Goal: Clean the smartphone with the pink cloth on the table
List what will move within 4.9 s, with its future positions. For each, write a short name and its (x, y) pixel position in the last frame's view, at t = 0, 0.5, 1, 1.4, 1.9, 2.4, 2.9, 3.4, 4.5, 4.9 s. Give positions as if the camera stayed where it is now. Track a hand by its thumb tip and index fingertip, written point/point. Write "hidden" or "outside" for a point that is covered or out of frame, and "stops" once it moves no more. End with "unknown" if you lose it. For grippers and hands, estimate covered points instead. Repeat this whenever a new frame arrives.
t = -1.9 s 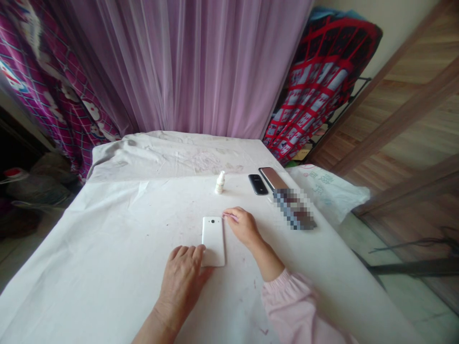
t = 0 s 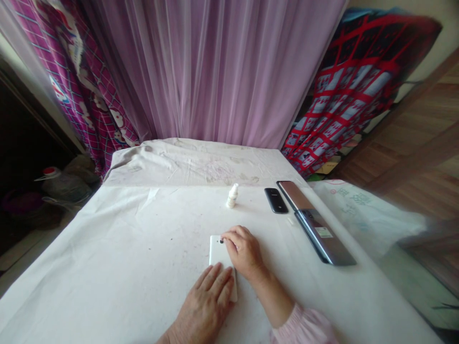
small pink cleaning swab: (229, 242) (230, 244) (221, 239) (220, 238) (236, 238) (236, 242) (238, 251) (236, 243) stops
right hand: (228, 238)/(221, 239) (229, 240)/(222, 242) (220, 235)/(213, 238) (218, 235)/(212, 238) (233, 235)/(227, 236) (234, 239)/(227, 240) (235, 248)/(228, 250) (233, 238)/(226, 239) stops

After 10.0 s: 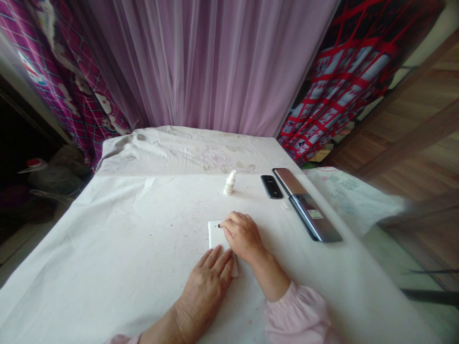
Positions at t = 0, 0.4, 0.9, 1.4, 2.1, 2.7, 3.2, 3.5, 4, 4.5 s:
small pink cleaning swab: (227, 229) (230, 228) (233, 225) (237, 223) (236, 234) (232, 223) (233, 226) (234, 235) stops
left hand: (228, 273)/(234, 259) (227, 272)/(233, 260) (227, 271)/(233, 258) (227, 272)/(232, 259) (225, 271)/(232, 258) (222, 270)/(233, 257) (224, 267)/(233, 257) (225, 269)/(232, 257) (232, 278)/(238, 265) (230, 276)/(237, 270)
right hand: (225, 224)/(222, 229) (224, 223)/(221, 228) (225, 221)/(221, 225) (233, 220)/(227, 220) (232, 231)/(225, 231) (231, 221)/(224, 220) (230, 224)/(224, 223) (232, 233)/(224, 232) stops

